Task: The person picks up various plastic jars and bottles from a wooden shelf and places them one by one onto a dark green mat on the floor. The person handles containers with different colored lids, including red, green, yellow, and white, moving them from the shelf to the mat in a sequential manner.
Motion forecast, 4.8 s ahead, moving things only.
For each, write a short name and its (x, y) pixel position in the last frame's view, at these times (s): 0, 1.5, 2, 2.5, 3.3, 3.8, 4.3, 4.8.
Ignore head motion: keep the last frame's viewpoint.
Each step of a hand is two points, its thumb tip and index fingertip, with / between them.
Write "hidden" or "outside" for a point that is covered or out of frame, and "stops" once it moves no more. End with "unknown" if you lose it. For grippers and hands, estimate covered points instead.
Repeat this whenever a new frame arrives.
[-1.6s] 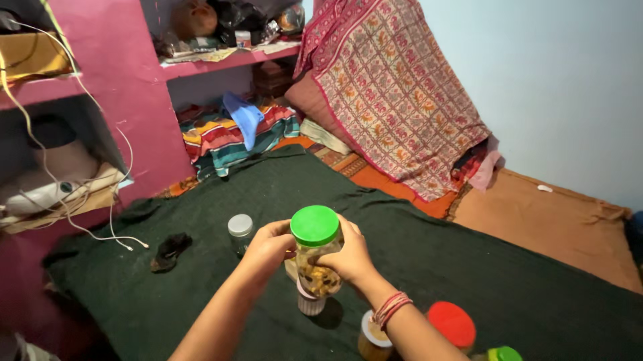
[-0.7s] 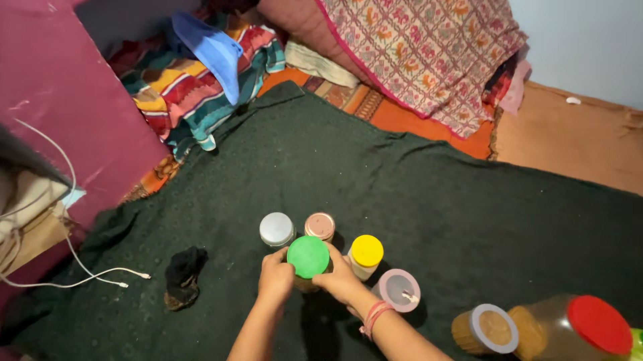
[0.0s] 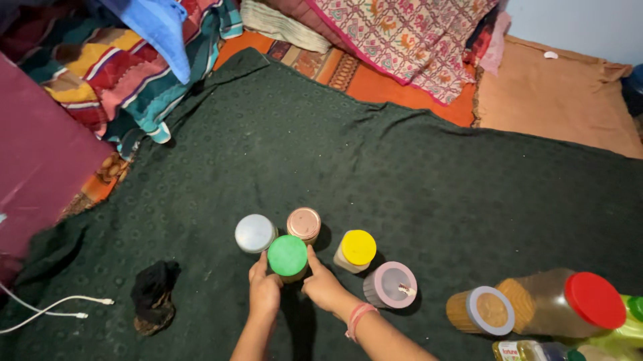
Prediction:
clear jar with green lid: (288, 261) (281, 227) (281, 227) (281, 227) (281, 227) hidden hidden hidden
left hand: (276, 279)/(264, 252) outside outside outside outside outside outside outside
right hand: (307, 292)/(311, 249) outside outside outside outside outside outside outside

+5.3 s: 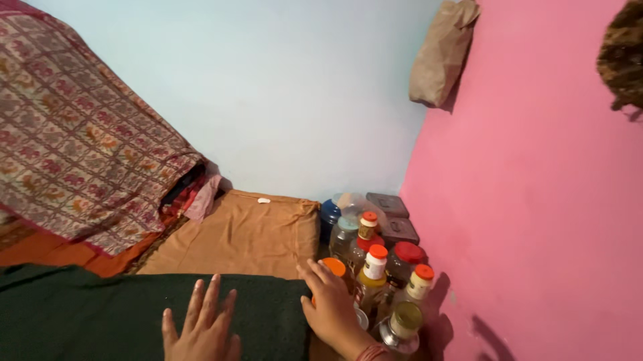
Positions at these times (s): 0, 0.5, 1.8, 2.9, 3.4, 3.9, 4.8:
small white bottle with orange-red lid: (376, 262) (376, 262) (376, 262) (373, 261) (307, 260) (168, 301) outside
left hand: (232, 343)/(230, 295) (245, 325)/(238, 275) (386, 264)/(386, 244) (388, 250)/(369, 235) (313, 270)/(296, 247) (172, 334)/(167, 292) outside
right hand: (303, 298)/(301, 266) (316, 282)/(312, 250) (401, 272)/(394, 253) (395, 273)/(399, 247) (316, 264)/(325, 240) (170, 329)/(185, 283) outside

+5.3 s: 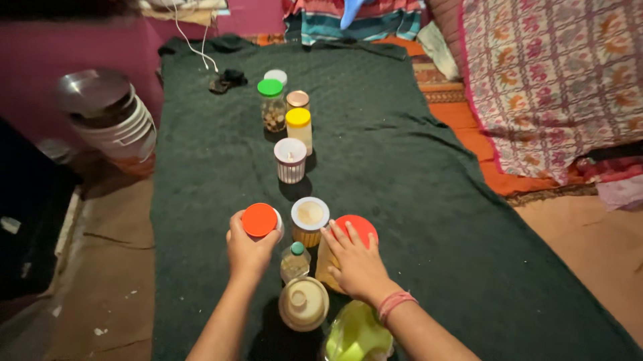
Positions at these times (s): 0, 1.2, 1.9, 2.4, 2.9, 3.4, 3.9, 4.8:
small white bottle with orange-red lid: (260, 225) (271, 236) (271, 236) hidden hidden hidden hidden hidden
left hand: (277, 231)/(244, 211) (309, 258)/(299, 226) outside/(466, 316) outside outside outside outside outside
right hand: (331, 270)/(326, 228) (328, 277)/(319, 235) outside/(494, 342) outside outside outside outside outside

